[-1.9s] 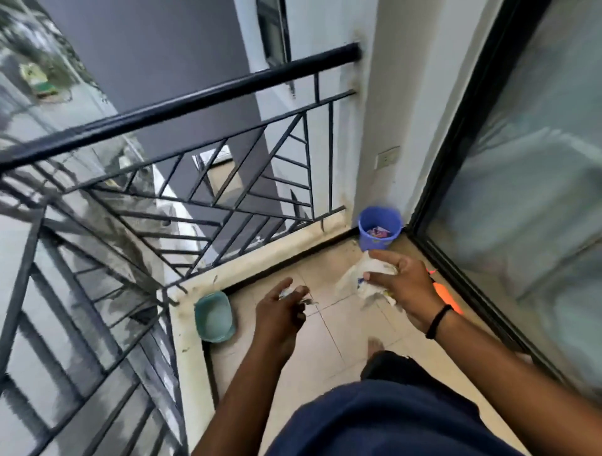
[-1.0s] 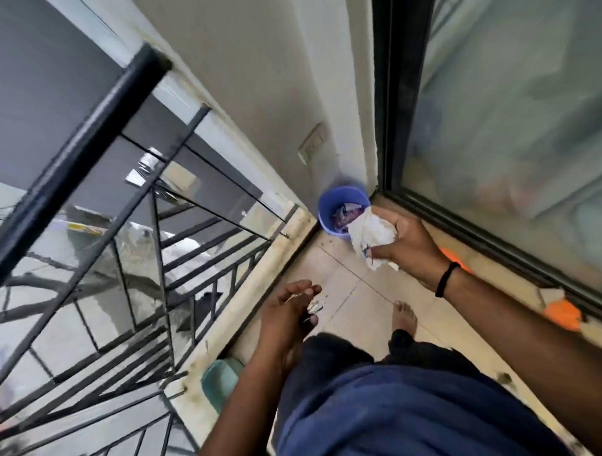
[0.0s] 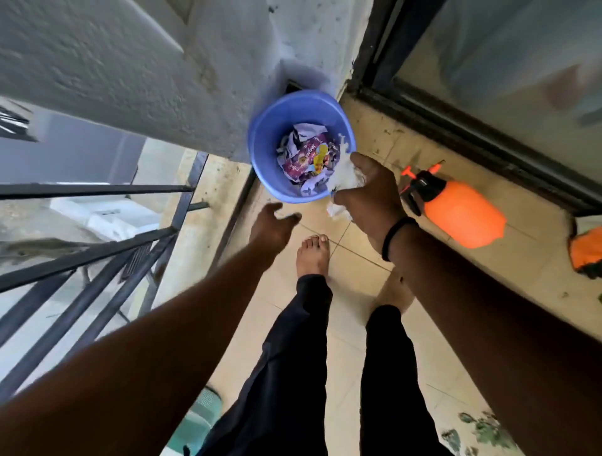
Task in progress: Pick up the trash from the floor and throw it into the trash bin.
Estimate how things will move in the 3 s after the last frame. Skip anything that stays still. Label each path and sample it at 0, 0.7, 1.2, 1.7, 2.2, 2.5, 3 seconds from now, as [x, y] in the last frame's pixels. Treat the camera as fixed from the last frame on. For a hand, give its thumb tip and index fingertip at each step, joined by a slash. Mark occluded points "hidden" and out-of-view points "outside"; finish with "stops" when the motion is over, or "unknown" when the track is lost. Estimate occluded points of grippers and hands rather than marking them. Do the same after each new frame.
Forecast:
large crumpled white paper: [344, 179] [321, 163] [321, 163] hidden hidden hidden hidden
left hand: [301, 219]/[287, 215] [324, 221]/[328, 228] outside/[598, 448] unknown
right hand: [336, 194]/[347, 155] [365, 225]/[366, 204] unknown

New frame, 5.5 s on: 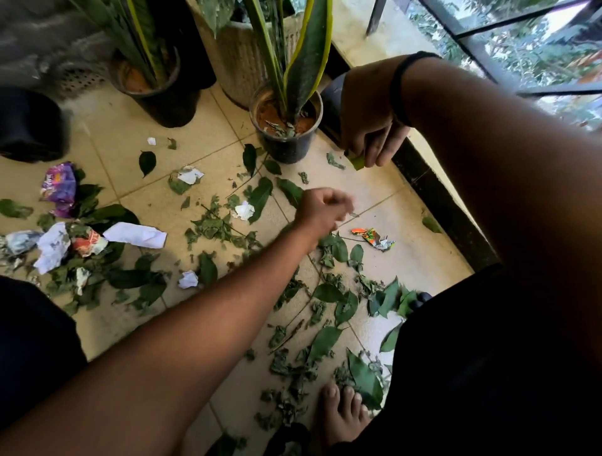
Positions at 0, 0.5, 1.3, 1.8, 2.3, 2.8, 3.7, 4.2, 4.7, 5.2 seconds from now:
orange and silver wrapper: [373, 238] [378, 236] [264, 152] [313, 170] [321, 162] [292, 165] [297, 170] [260, 153] [238, 138] [225, 137]
crumpled white paper ball: [245, 211] [245, 211] [245, 211] [246, 209] [225, 202] [202, 194] [200, 183] hidden hidden hidden
crumpled white paper scraps: [190, 175] [190, 175] [190, 175] [190, 175] [190, 175] [196, 173] [197, 167] [179, 141] [202, 120] [231, 136]
left hand: [356, 206]/[351, 203] [360, 223]/[362, 223] [254, 143]/[255, 140] [238, 218]/[242, 198] [246, 211]/[247, 207] [195, 190]/[191, 193] [186, 176]/[185, 177] [166, 119]/[158, 131] [194, 105]/[173, 103] [218, 112]/[209, 123]

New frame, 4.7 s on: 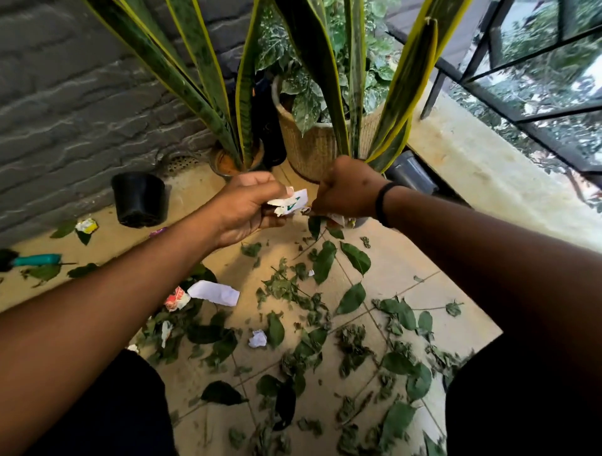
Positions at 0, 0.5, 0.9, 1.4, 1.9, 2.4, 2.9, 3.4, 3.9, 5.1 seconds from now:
crumpled white paper scraps: [290, 202] [309, 215] [317, 208] [339, 217] [343, 221] [319, 227] [319, 237] [321, 233] [310, 187] [291, 194]
small pale lavender paper wad: [258, 338] [258, 338] [258, 338] [258, 338] [258, 338] [258, 338] [263, 329] [242, 298] [282, 197] hidden
left hand: [293, 195]/[281, 197] [310, 199]/[301, 207] [310, 200]/[310, 208] [285, 283]/[288, 285] [308, 273]/[312, 269] [237, 304]/[226, 307] [258, 331]/[256, 330] [240, 294]/[239, 296] [267, 191]/[277, 191] [226, 237]/[228, 233]
right hand: [311, 206]/[321, 203] [313, 197]/[305, 207] [325, 208]/[317, 208] [346, 223]/[342, 215] [349, 216]/[344, 207] [320, 219]/[320, 213] [320, 229]/[319, 225] [322, 226]/[323, 224] [310, 192]/[305, 181] [278, 193]/[276, 192]

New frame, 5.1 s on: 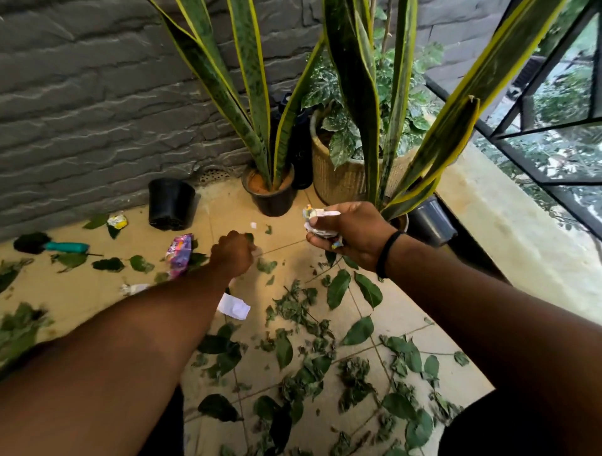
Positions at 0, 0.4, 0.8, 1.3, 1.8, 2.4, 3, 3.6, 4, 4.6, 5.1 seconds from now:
crumpled white paper scraps: [322, 224] [318, 244] [324, 245] [322, 252] [300, 241] [271, 287] [246, 301] [215, 348] outside hidden hidden
small white, orange and yellow wrapper: [179, 335] [179, 335] [179, 335] [179, 335] [179, 335] [179, 335] [175, 339] [161, 336] [95, 410] hidden hidden
left hand: [249, 252]/[251, 248] [268, 248]/[263, 240] [261, 246]/[257, 231] [261, 241]/[261, 233] [256, 217]/[259, 214] [223, 268]/[226, 267] [194, 331]/[180, 326] [166, 314]/[147, 332] [45, 375]/[71, 420] unknown
right hand: [311, 222]/[308, 219] [310, 246]/[307, 248] [318, 246]/[314, 248] [315, 253]/[312, 253] [293, 241]/[288, 240] [265, 291]/[270, 295] [240, 307]/[241, 306] [211, 354]/[210, 358] outside unknown

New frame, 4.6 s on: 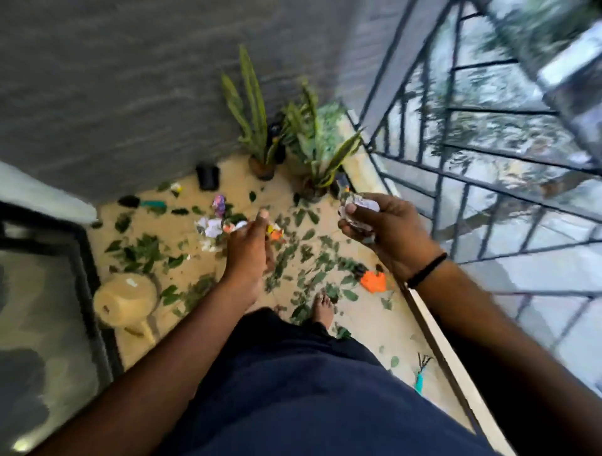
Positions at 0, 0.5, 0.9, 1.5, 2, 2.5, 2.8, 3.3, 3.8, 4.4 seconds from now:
crumpled white paper scraps: [358, 212] [562, 451] outside outside hidden outside outside outside outside outside
small white, orange and yellow wrapper: [274, 231] [459, 329] outside outside outside outside outside hidden hidden hidden
left hand: [267, 213]/[269, 234] [463, 294]/[440, 320] outside outside outside outside outside outside outside outside
right hand: [350, 209]/[348, 207] [558, 428]/[558, 411] outside outside unknown

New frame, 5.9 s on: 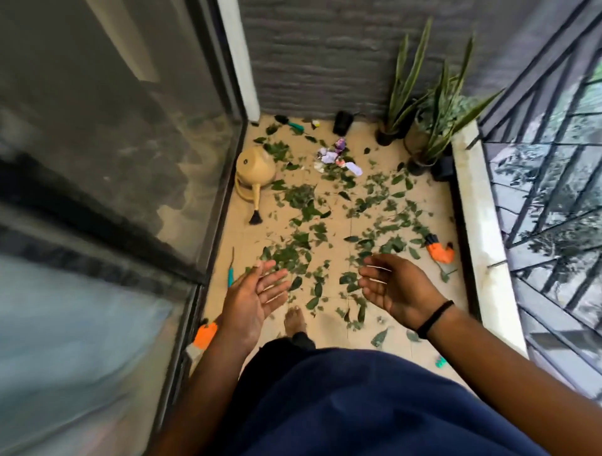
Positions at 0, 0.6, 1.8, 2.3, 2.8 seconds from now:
left hand: [265, 259]/[281, 259] [347, 90]/[353, 99] unknown
right hand: [372, 249]/[361, 255] [407, 100]/[402, 100] [337, 149]/[332, 149] [339, 146]/[337, 149] [346, 152]/[345, 145]

